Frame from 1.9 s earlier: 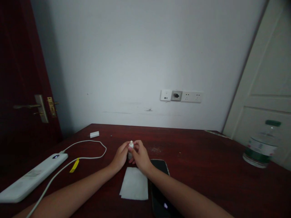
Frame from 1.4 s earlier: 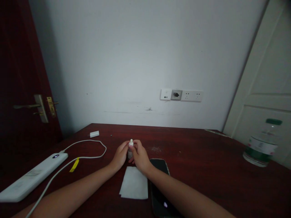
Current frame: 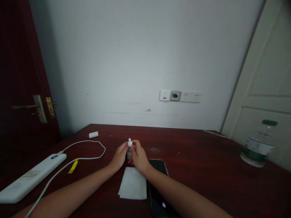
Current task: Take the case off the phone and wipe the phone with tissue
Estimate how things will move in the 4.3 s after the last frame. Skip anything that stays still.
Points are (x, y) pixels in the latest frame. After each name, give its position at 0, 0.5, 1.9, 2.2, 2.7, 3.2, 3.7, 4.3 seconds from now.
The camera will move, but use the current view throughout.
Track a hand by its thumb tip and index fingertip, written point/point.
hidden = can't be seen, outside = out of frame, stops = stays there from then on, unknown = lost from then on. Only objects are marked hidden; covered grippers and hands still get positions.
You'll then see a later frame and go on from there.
white dropper cap: (130, 142) (131, 141) (133, 141) (130, 149) (131, 154) (131, 155) (133, 153) (134, 143)
left hand: (129, 144)/(133, 143) (130, 144)/(133, 141) (131, 144)/(134, 145) (120, 142)/(128, 139) (131, 145)/(133, 144) (131, 146)/(133, 148) (131, 148)/(133, 149) (132, 146)/(133, 139)
right hand: (129, 147)/(129, 145) (130, 145)/(131, 141) (132, 146)/(132, 141) (130, 152)/(129, 148) (129, 156)/(128, 151) unknown

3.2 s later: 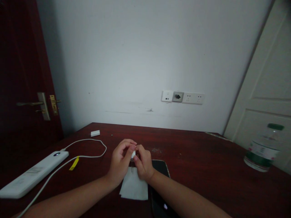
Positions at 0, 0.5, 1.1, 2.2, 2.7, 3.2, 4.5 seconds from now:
white dropper cap: (133, 154) (135, 153) (136, 143) (128, 138) (132, 142) (129, 145) (129, 145)
left hand: (134, 146)/(135, 148) (134, 148)/(135, 149) (134, 146)/(136, 138) (130, 141)/(128, 136) (133, 145)/(132, 137) (132, 146)/(131, 140) (132, 146)/(130, 141)

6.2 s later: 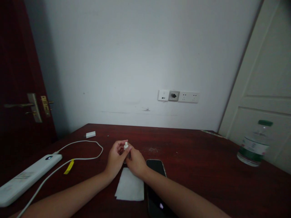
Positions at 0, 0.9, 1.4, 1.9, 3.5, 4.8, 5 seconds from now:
small glass bottle: (128, 155) (128, 155) (128, 155) (129, 155) hidden (121, 152) (121, 152)

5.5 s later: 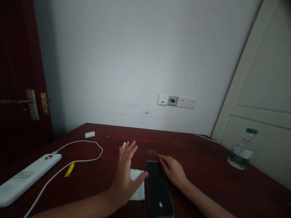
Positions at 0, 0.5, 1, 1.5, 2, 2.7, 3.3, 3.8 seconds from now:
black smartphone: (158, 186) (160, 186) (164, 185) (168, 179) (167, 182) (167, 180) (162, 180) (162, 180)
clear phone case: (147, 187) (152, 186) (156, 185) (161, 175) (160, 179) (161, 177) (156, 177) (156, 177)
left hand: (145, 170)/(137, 147) outside/(149, 172) outside/(154, 173) (165, 211)/(169, 201) outside/(172, 217) outside/(173, 205) outside/(171, 206) outside/(170, 204)
right hand: (159, 161)/(158, 157) (159, 162)/(158, 159) (167, 155)/(162, 154) (176, 150)/(169, 148) (173, 151)/(166, 150) (174, 151)/(168, 151) (170, 150)/(167, 153) (171, 150)/(167, 154)

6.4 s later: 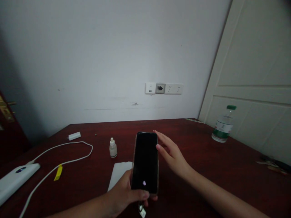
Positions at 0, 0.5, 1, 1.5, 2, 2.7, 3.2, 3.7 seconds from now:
white tissue: (121, 173) (121, 173) (121, 173) (121, 173) (121, 173) (121, 173) (121, 173) (149, 137)
black smartphone: (145, 162) (147, 166) (140, 166) (156, 147) (181, 137) (138, 167) (140, 175) (141, 171)
clear phone case: (133, 163) (146, 135) (149, 142) (147, 162) (184, 151) (180, 147) stops
left hand: (151, 196)/(151, 179) (153, 200)/(156, 186) (153, 192)/(155, 187) (151, 207)/(156, 174) (150, 186)/(156, 180) (128, 160)/(149, 164) (129, 161)/(154, 179) (138, 161)/(157, 180)
right hand: (157, 146)/(155, 133) (160, 156)/(158, 136) (151, 170)/(147, 175) (161, 138)/(156, 146) (180, 131)/(179, 131) (139, 152)/(140, 165) unknown

